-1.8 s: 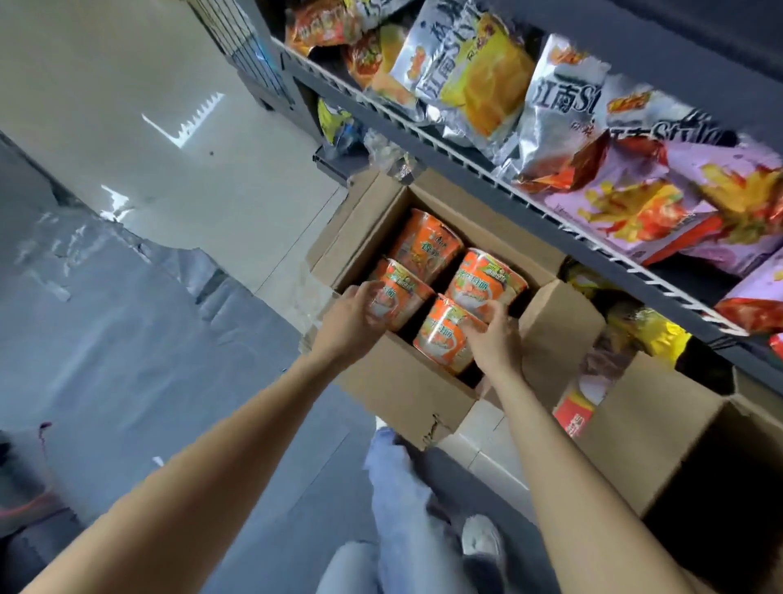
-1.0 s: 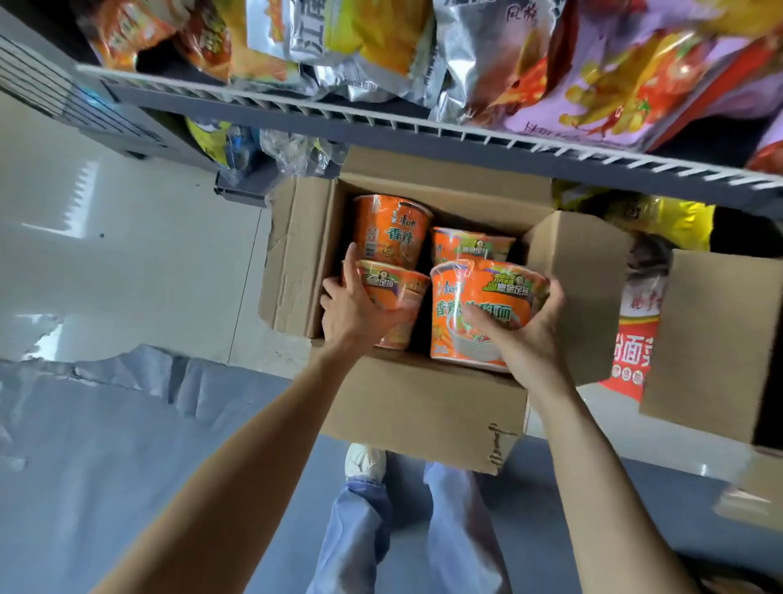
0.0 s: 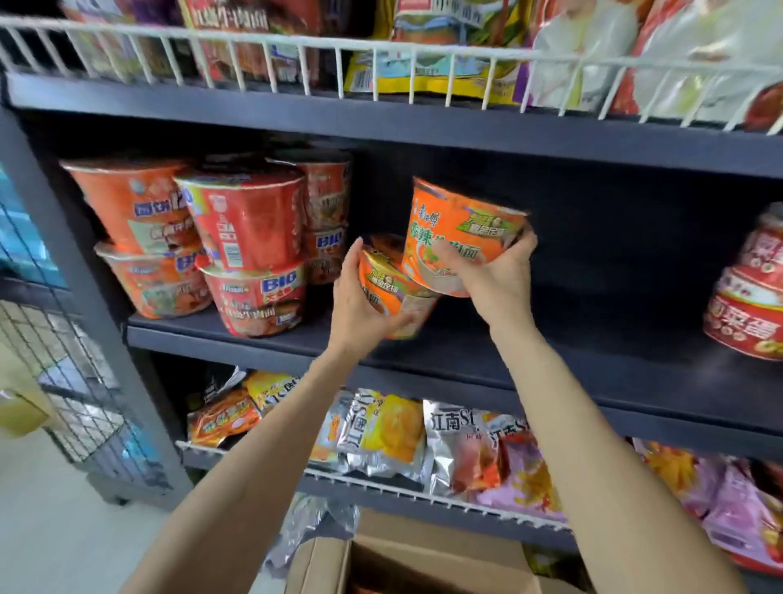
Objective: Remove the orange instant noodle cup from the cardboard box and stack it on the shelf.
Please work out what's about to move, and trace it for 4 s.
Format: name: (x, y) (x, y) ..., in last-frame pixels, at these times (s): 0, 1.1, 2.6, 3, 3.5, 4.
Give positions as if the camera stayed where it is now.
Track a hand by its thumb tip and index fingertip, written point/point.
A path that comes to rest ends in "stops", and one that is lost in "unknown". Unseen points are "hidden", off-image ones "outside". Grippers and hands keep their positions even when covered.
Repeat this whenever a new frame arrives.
orange instant noodle cup: (396, 291) (401, 252) stops
orange instant noodle cup: (462, 240) (415, 221) stops
orange instant noodle cup: hidden hidden outside (439, 560) (503, 374) (505, 333)
orange instant noodle cup: hidden hidden outside (560, 556) (582, 314) (533, 264)
left hand: (419, 312)/(360, 242) (395, 292)/(389, 259) outside/(404, 571) outside/(410, 512) (536, 398)/(478, 311) (465, 341)/(444, 289)
right hand: (430, 247)/(502, 219) (405, 277)/(410, 240) outside/(578, 590) (557, 572)/(645, 495) (565, 312)/(706, 259) (508, 336)/(521, 285)

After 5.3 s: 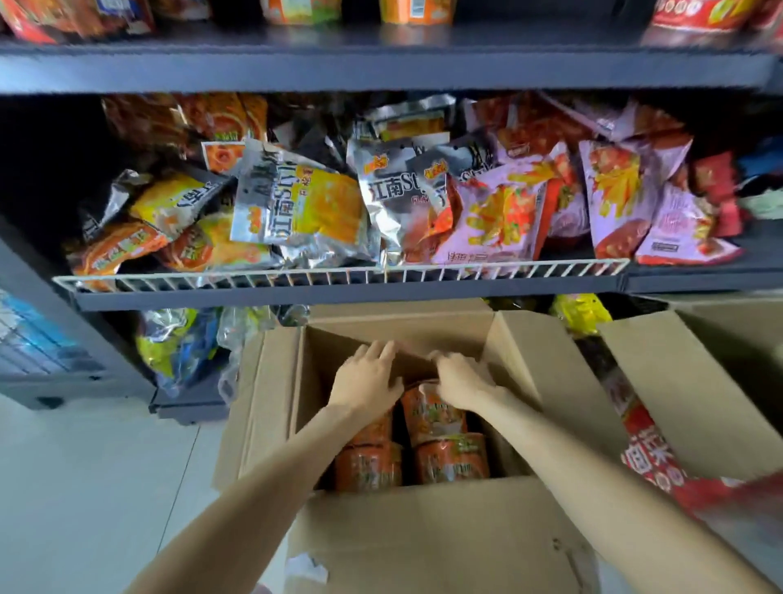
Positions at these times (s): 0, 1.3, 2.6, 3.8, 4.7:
orange instant noodle cup: (433, 410) (438, 389) (516, 345) outside outside
orange instant noodle cup: (451, 459) (451, 459) (447, 488) outside outside
left hand: (400, 371)/(401, 339) (375, 440)/(371, 378) (440, 450)/(445, 445) outside outside
right hand: (427, 378)/(434, 356) (414, 396)/(472, 347) (492, 352)/(572, 282) outside outside

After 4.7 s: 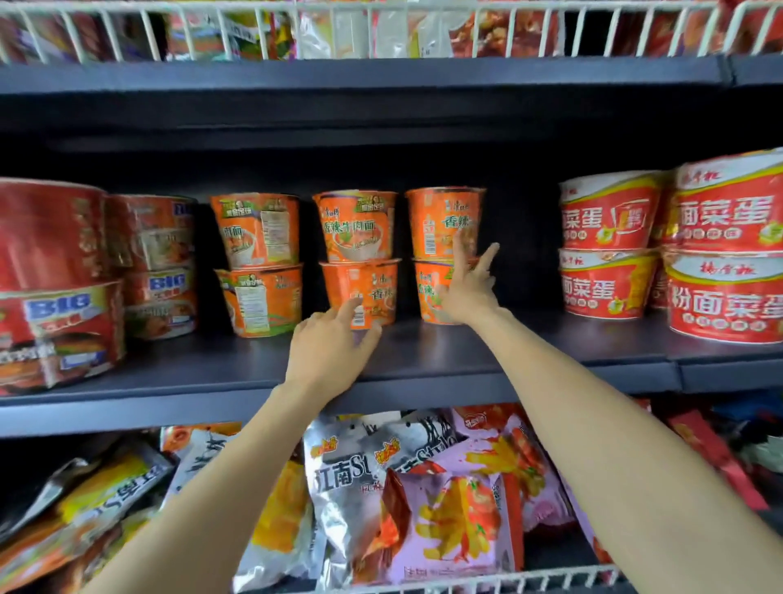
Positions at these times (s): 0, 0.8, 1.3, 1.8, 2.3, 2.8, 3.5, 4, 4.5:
orange instant noodle cup: outside outside outside outside outside (540, 287) (523, 278) (516, 288) (516, 288)
left hand: (377, 320)/(360, 292) outside/(275, 576) outside outside outside (446, 373)/(432, 332) (400, 420)/(427, 366) (377, 452)/(387, 417) outside
right hand: (444, 287)/(459, 229) (357, 590)/(343, 574) outside outside outside/(449, 569) (513, 314)/(606, 261) (509, 292)/(503, 294) (438, 518)/(425, 507) outside

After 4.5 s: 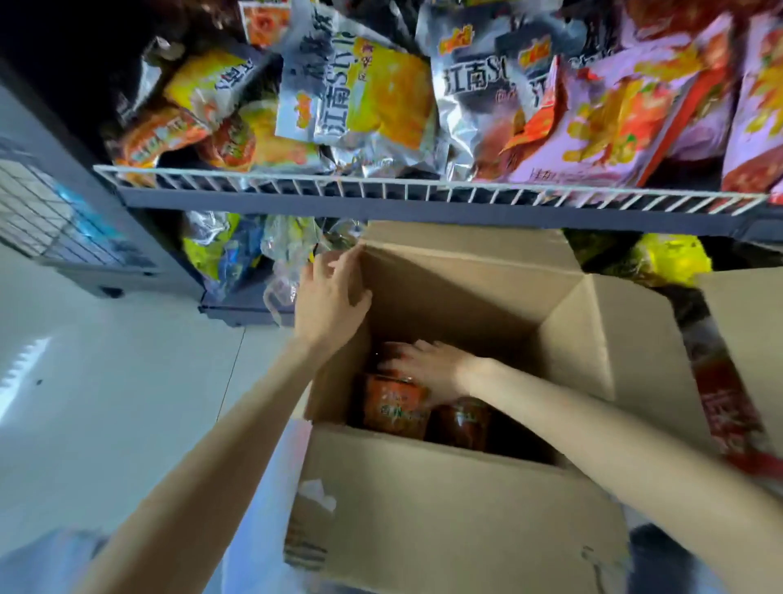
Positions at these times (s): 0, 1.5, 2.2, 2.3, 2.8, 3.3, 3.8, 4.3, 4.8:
orange instant noodle cup: (396, 405) outside outside outside outside stops
orange instant noodle cup: (403, 368) (403, 368) (403, 368) (403, 368) (403, 368) (403, 368) (403, 368) (399, 380) (412, 305)
left hand: (364, 290)/(356, 242) outside outside outside outside (408, 142)/(420, 136) (355, 297)/(348, 258) (351, 299)/(350, 255) (367, 276)/(350, 256)
right hand: (416, 401)/(381, 357) (667, 10)/outside unknown

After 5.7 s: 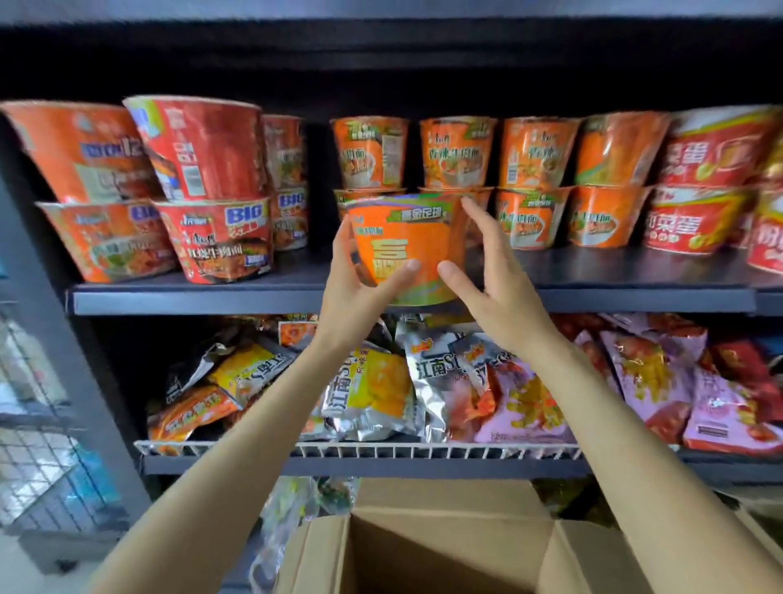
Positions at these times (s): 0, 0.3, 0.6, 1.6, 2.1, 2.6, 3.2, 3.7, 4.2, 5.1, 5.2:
orange instant noodle cup: (407, 247) (444, 231) (452, 231) stops
orange instant noodle cup: outside outside outside outside outside outside (439, 286) (463, 145) (461, 151) stops
left hand: (417, 263)/(359, 216) (426, 229)/(399, 206) (373, 353)/(385, 347) outside/(339, 538) outside/(339, 536) (363, 543)/(344, 523) (441, 329)/(397, 262) (452, 158)/(412, 131) (397, 304)/(407, 286) (335, 571)/(350, 510) (336, 571)/(351, 511)
right hand: (440, 259)/(460, 196) (461, 241)/(478, 212) (462, 368)/(452, 360) outside outside outside/(415, 510) (464, 358)/(508, 245) (473, 183)/(507, 123) (483, 349)/(466, 329) outside outside

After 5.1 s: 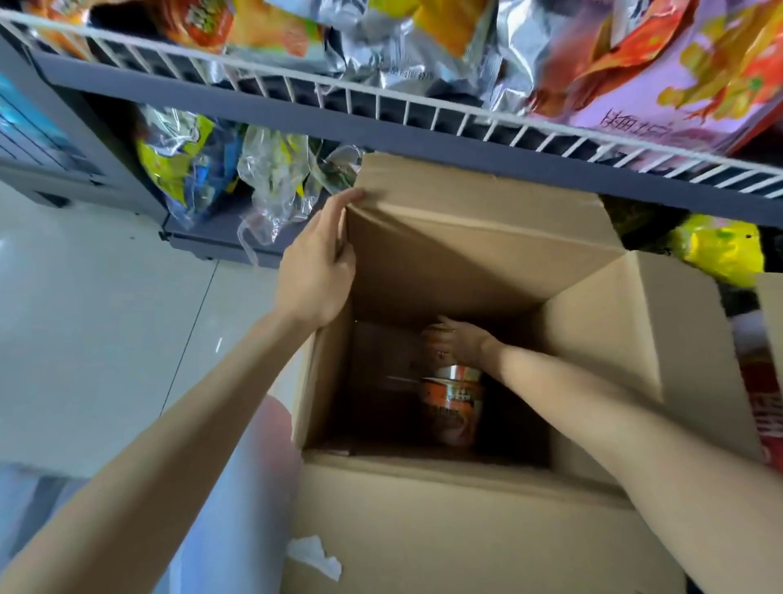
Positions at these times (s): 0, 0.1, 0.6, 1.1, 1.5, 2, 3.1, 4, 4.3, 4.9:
orange instant noodle cup: (454, 356) (453, 357) (441, 338) (632, 85) hidden hidden hidden hidden hidden hidden
orange instant noodle cup: (450, 410) (450, 410) (450, 410) (450, 410) hidden hidden (455, 427) (418, 377) (455, 335) hidden
left hand: (335, 251)/(359, 187) (335, 252)/(359, 188) (347, 247)/(367, 187) (557, 35)/(573, 88) unknown
right hand: (452, 353)/(432, 350) (457, 347)/(434, 344) (448, 330)/(406, 334) (721, 122)/(597, 113) unknown

